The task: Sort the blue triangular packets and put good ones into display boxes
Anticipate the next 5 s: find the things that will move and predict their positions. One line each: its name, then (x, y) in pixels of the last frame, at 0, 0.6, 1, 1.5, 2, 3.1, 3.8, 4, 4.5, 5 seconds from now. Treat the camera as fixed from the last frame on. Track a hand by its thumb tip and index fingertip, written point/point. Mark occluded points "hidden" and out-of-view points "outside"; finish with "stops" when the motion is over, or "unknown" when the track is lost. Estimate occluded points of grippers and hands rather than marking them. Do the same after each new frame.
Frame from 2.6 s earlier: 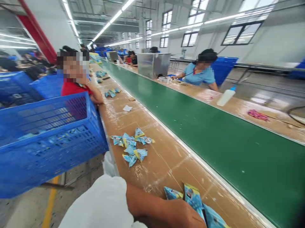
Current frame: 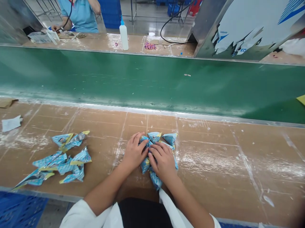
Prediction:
blue triangular packet: hidden (151, 149) (152, 148) (153, 147) (152, 147) (158, 151) (174, 148) (170, 139) stops
blue triangular packet: hidden hidden (143, 143) (143, 143) (143, 143) (143, 144) (159, 158) (140, 144) (141, 155) (141, 165)
left hand: (147, 147)/(148, 142) (144, 145)/(149, 143) (146, 146)/(149, 143) (144, 144)/(147, 145) (145, 144)/(145, 147) (145, 145)/(144, 136) (149, 156)/(148, 151) (143, 151)/(141, 147) (140, 153)/(138, 148) (148, 166)/(148, 161)
right hand: (150, 153)/(148, 150) (158, 154)/(151, 150) (156, 154)/(154, 152) (163, 154)/(159, 154) (161, 154)/(157, 154) (169, 155)/(168, 155) (193, 147)/(193, 141) (194, 147)/(195, 145) (187, 145)/(187, 141) (163, 137)/(173, 128)

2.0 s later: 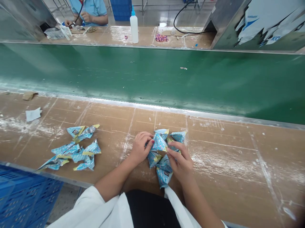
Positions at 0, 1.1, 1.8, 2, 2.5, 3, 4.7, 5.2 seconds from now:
blue triangular packet: (160, 144) (166, 148) (182, 146) (178, 137) (178, 137) (177, 137) hidden hidden
blue triangular packet: (150, 141) (151, 140) (168, 156) (149, 141) (150, 151) (150, 161) hidden hidden
left hand: (153, 140)/(153, 143) (153, 141)/(152, 133) (157, 153)/(156, 148) (151, 147)/(150, 143) (149, 150)/(147, 144) (156, 163)/(156, 157) unknown
right hand: (170, 152)/(165, 152) (178, 154)/(177, 153) (205, 148)/(206, 141) (207, 147)/(208, 146) (199, 144)/(198, 141) (172, 134)/(182, 126) unknown

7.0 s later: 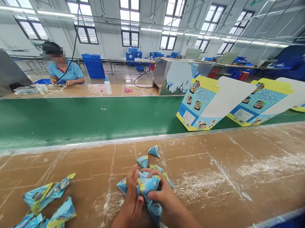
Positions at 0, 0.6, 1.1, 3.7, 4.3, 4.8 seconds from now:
blue triangular packet: (144, 176) (213, 105) hidden hidden hidden hidden
blue triangular packet: (148, 186) (213, 109) hidden hidden hidden hidden
small bunch of blue triangular packets: hidden hidden hidden (135, 187) (169, 160) (233, 140)
left hand: (139, 198)/(138, 174) (128, 186)/(127, 173) (129, 183)/(133, 179) (134, 189)/(129, 179) (122, 199)/(124, 170) (126, 188)/(128, 170)
right hand: (153, 197)/(151, 176) (219, 102)/(217, 105) (158, 145)/(159, 137) (138, 172)/(131, 169) (179, 158)/(171, 149) (240, 141)/(236, 140)

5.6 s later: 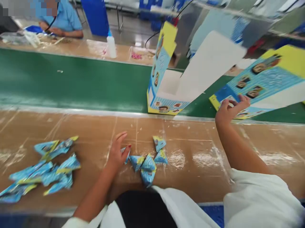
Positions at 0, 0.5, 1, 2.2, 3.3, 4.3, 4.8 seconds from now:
pair of blue triangular packets: (160, 150) (157, 152) (177, 166) (166, 140) (170, 136) stops
left hand: (128, 145)/(127, 136) (122, 145)/(121, 137) (120, 147)/(121, 140) (125, 145)/(126, 141) (131, 140)/(130, 140) stops
right hand: (225, 101)/(235, 95) (153, 145)/(153, 136) (167, 163)/(156, 148) (164, 137)/(172, 131) (171, 131)/(169, 132) stops

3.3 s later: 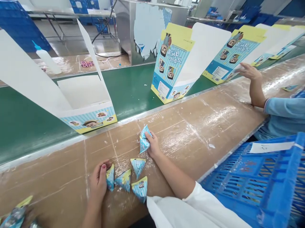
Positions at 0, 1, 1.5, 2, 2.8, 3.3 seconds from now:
right hand: (145, 132)/(146, 133) (145, 132)/(146, 134) (145, 133)/(145, 134) (144, 133)/(145, 134) (143, 134)/(144, 133) (152, 131)/(149, 134)

